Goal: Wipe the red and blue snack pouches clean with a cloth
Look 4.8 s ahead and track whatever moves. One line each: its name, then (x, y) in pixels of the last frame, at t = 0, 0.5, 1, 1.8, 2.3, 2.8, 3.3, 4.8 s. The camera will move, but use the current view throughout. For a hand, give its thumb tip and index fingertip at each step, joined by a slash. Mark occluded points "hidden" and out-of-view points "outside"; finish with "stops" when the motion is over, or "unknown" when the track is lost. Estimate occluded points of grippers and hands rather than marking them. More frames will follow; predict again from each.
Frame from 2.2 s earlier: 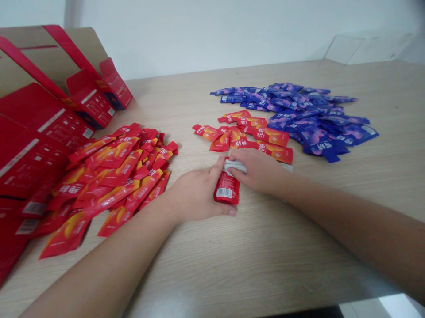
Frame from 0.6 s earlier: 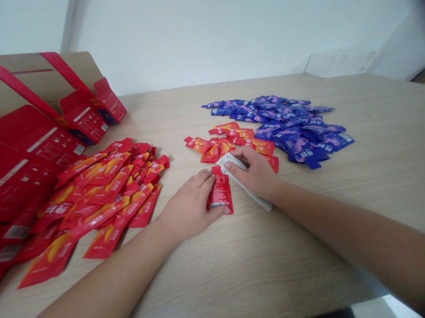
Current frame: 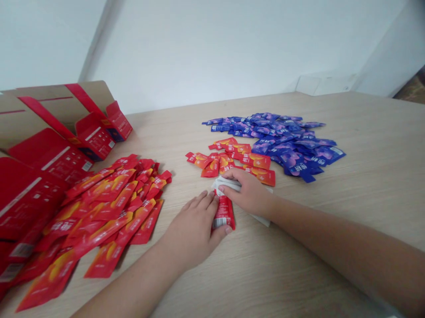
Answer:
white cloth: (228, 185) (226, 211) (224, 208) (222, 200) (232, 174) stops
red snack pouch: (224, 209) (219, 201) (221, 200) (221, 211) (224, 203) (192, 188) hidden (110, 190)
red snack pouch: (200, 160) (200, 160) (200, 160) (200, 160) (200, 160) (200, 160) (200, 160) (202, 186)
left hand: (230, 228)/(220, 201) (228, 227)/(217, 188) (226, 223)/(219, 189) (223, 218)/(211, 183) (232, 227)/(227, 207) (191, 194)/(185, 189) unknown
right hand: (221, 188)/(222, 181) (223, 224)/(217, 214) (223, 217)/(219, 209) (219, 205)/(216, 198) (226, 173)/(228, 172) (228, 172)/(230, 171) (227, 174)/(229, 172) (231, 176)/(227, 171)

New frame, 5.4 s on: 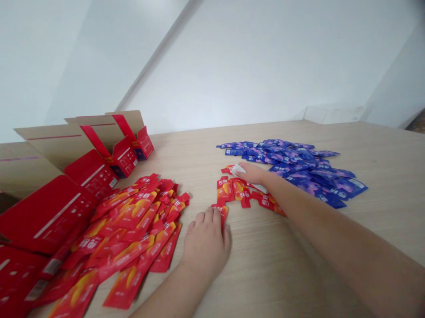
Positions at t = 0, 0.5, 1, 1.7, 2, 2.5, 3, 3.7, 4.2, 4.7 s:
white cloth: (242, 172) (242, 176) (260, 259) (254, 231) (254, 236) (254, 237) (257, 267) (253, 221) (261, 269) (261, 219)
red snack pouch: (221, 213) (248, 245) (259, 264) (259, 262) (256, 256) (255, 254) (252, 248) (254, 248) (250, 243) (257, 250)
left hand: (226, 227)/(220, 213) (246, 246)/(242, 234) (260, 281)/(251, 225) (272, 298)/(245, 221) (264, 288)/(248, 219) (259, 283)/(251, 221) (257, 281)/(251, 225) (256, 278)/(245, 219) (256, 277)/(248, 226) (268, 286)/(251, 224)
right hand: (235, 174)/(236, 169) (235, 174)/(236, 172) (263, 266)/(258, 259) (249, 237)/(248, 228) (254, 242)/(252, 236) (253, 242)/(248, 237) (265, 267)/(259, 269) (256, 229)/(254, 230) (261, 276)/(256, 275) (257, 224)/(254, 220)

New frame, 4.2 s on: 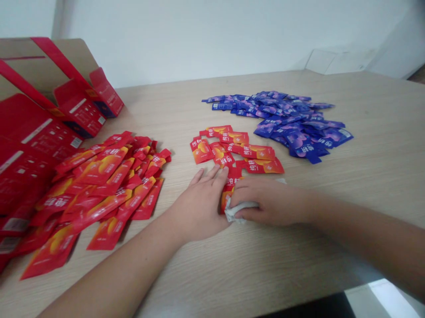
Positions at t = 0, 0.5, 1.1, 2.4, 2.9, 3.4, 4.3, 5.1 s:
white cloth: (239, 209) (244, 169) (254, 161) (248, 180) (248, 183) (247, 179) (238, 191) (239, 207)
red snack pouch: (230, 190) (237, 195) (236, 185) (241, 205) (241, 204) (243, 202) (239, 204) (237, 200)
left hand: (234, 215)/(230, 176) (244, 221)/(233, 174) (227, 197)/(238, 177) (246, 245)/(244, 185) (240, 229)/(251, 207) (251, 233)/(246, 221) (247, 223)/(230, 174) (248, 224)/(226, 176)
right hand: (239, 214)/(235, 214) (240, 173)/(236, 170) (248, 165)/(249, 156) (249, 186)/(243, 178) (249, 187)/(241, 179) (247, 184)/(240, 176) (236, 193)/(232, 190) (238, 213)/(235, 213)

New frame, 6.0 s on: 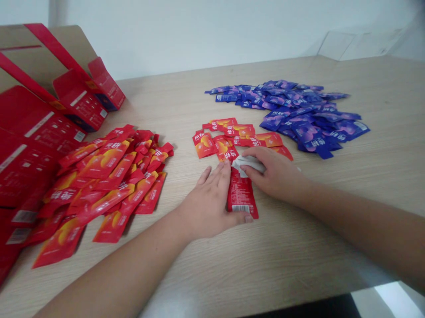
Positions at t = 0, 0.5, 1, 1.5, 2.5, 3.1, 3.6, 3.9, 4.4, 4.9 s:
white cloth: (247, 163) (242, 201) (246, 169) (249, 194) (253, 158) (257, 157) (255, 158) (253, 158) (246, 165) (247, 167)
red snack pouch: (241, 192) (238, 187) (242, 192) (241, 187) (247, 187) (177, 170) (66, 166) (59, 201) stops
left hand: (251, 219)/(232, 164) (250, 221)/(234, 166) (249, 217)/(235, 166) (250, 217)/(234, 166) (265, 221)/(254, 187) (175, 159)/(175, 158) (99, 148)/(98, 150) (178, 149)/(178, 141) (240, 135)/(238, 127) (243, 134)/(239, 126)
right hand: (244, 168)/(240, 157) (243, 204)/(238, 205) (243, 171)/(239, 169) (251, 197)/(243, 191) (250, 159)/(249, 155) (252, 154)/(253, 150) (250, 157)/(250, 151) (249, 159)/(249, 154) (247, 167)/(241, 161) (246, 168)/(240, 162)

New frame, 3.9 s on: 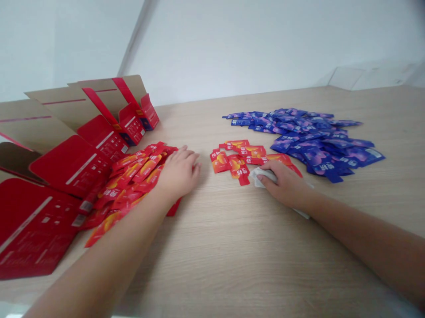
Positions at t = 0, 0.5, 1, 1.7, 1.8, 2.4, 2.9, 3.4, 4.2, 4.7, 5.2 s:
white cloth: (263, 176) (257, 182) (257, 183) (258, 183) (258, 183) (241, 209) (249, 194) (243, 202) (240, 215) (246, 181) (242, 214)
red snack pouch: (254, 151) (256, 148) (258, 147) (232, 210) (238, 209) (242, 214) (241, 209) (241, 209) (237, 203) (239, 203) (238, 200)
left hand: (199, 163)/(199, 157) (252, 154)/(251, 147) (255, 153)/(251, 147) (225, 196)/(236, 197) (234, 195)/(241, 186) (248, 240)/(243, 180) (250, 230)/(239, 184) (250, 233)/(238, 181) (245, 226)/(230, 181) stops
right hand: (259, 176)/(259, 172) (257, 183)/(252, 177) (257, 184)/(251, 178) (255, 185)/(250, 179) (255, 185)/(251, 179) (241, 214)/(239, 212) (246, 197)/(241, 194) (240, 205)/(233, 202) (242, 217)/(236, 215) (243, 183)/(239, 182) (246, 217)/(239, 218)

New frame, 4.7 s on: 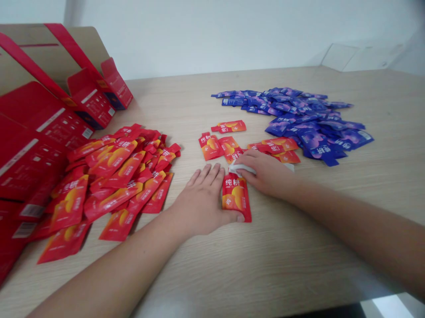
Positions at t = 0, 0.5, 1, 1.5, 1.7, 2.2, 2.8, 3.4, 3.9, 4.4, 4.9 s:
white cloth: (242, 169) (240, 206) (243, 175) (246, 173) (245, 171) (248, 163) (246, 176) (243, 209) (252, 171) (246, 191) (260, 162)
red snack pouch: (235, 194) (234, 191) (238, 178) (241, 175) (241, 175) (241, 175) (242, 187) (239, 195) (241, 198) (241, 200) (246, 197)
left hand: (246, 218)/(224, 170) (244, 219)/(225, 170) (245, 214)/(227, 171) (248, 214)/(240, 183) (247, 214)/(239, 183) (227, 183)/(235, 178) (240, 201)/(232, 165) (244, 231)/(238, 172) (244, 232)/(234, 172) (243, 231)/(238, 174) (256, 240)/(255, 215)
right hand: (239, 171)/(233, 169) (245, 209)/(236, 211) (241, 179)/(234, 178) (243, 176)/(235, 174) (242, 174)/(236, 170) (244, 167)/(239, 164) (246, 180)/(237, 177) (245, 216)/(239, 216) (250, 179)/(242, 174) (246, 196)/(238, 196) (254, 164)/(251, 159)

